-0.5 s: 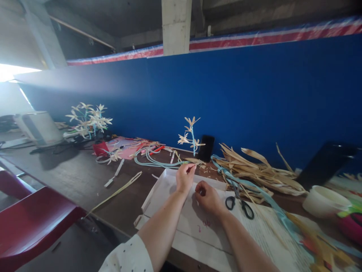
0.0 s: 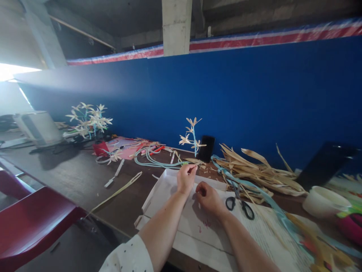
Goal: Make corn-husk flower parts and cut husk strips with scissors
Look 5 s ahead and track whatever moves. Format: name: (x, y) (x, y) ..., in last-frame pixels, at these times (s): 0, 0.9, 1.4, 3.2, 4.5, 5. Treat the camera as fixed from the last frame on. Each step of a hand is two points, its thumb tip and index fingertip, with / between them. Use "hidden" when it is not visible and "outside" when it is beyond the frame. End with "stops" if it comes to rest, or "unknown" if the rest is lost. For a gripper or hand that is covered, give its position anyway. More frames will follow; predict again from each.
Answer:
corn-husk flower sprig with blue stem: (193, 136) (192, 136) (192, 136) (132, 133) (136, 139) (135, 144)
left hand: (196, 167)/(197, 166) (196, 167)/(197, 167) (196, 167)/(197, 167) (135, 153)/(133, 153) (139, 152)/(137, 155) (137, 155)/(134, 157)

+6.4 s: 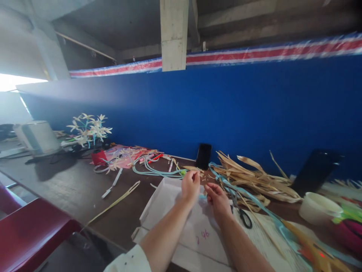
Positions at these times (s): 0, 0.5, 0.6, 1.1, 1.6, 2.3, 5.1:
left hand: (197, 173)/(199, 173) (204, 182)/(205, 181) (205, 182)/(206, 182) (203, 183)/(204, 188) (200, 185)/(202, 188) (198, 194)/(197, 194) unknown
right hand: (206, 185)/(207, 185) (210, 184)/(209, 178) (209, 185)/(208, 178) (204, 190)/(204, 178) (204, 191)/(204, 177) (212, 183)/(213, 187) (199, 199)/(198, 195)

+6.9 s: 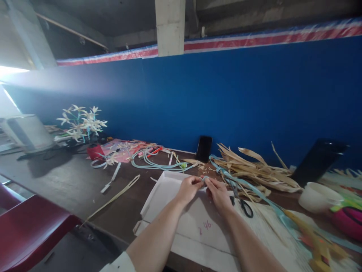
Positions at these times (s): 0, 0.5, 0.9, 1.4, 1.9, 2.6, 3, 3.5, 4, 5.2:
short light-blue strip: (204, 182) (204, 180) (199, 176) (197, 177) (196, 175) (205, 183) (207, 183) (208, 185) (209, 187) (200, 182)
left hand: (205, 182)/(204, 184) (200, 183)/(201, 185) (196, 179)/(197, 182) (195, 180)/(196, 182) (195, 178)/(195, 182) (199, 186)/(203, 186) (203, 183)/(205, 187) unknown
right hand: (206, 178)/(201, 179) (208, 177)/(206, 181) (207, 179)/(207, 180) (208, 179)/(209, 183) (207, 181)/(205, 184) (204, 186)/(203, 189) (201, 185)/(201, 189) unknown

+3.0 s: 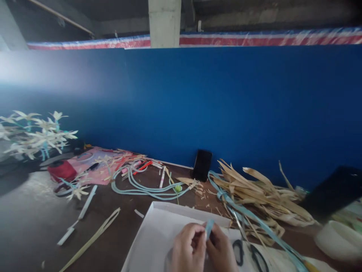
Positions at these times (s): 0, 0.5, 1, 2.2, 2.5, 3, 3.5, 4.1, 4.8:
short light-blue strip: (209, 228) (210, 230) (211, 232) (199, 224) (197, 225) (197, 226) (197, 225) (196, 226) (183, 243)
white cardboard tray: (175, 253) (175, 253) (175, 253) (175, 253) (175, 253) (175, 253) (175, 253) (176, 262) outside
short flat white stick: (162, 178) (162, 178) (162, 178) (162, 178) (162, 176) (162, 173) (162, 170) (154, 175) (154, 175)

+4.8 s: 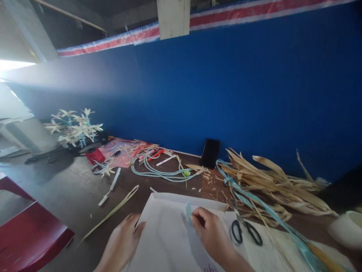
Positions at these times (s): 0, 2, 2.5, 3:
white cardboard tray: (177, 242) hidden hidden (190, 253)

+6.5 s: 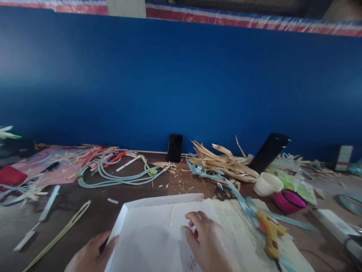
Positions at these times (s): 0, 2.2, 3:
white cardboard tray: hidden (154, 250) (171, 247)
right hand: (190, 228)/(186, 222) (219, 226)/(217, 221) (196, 238)/(192, 235)

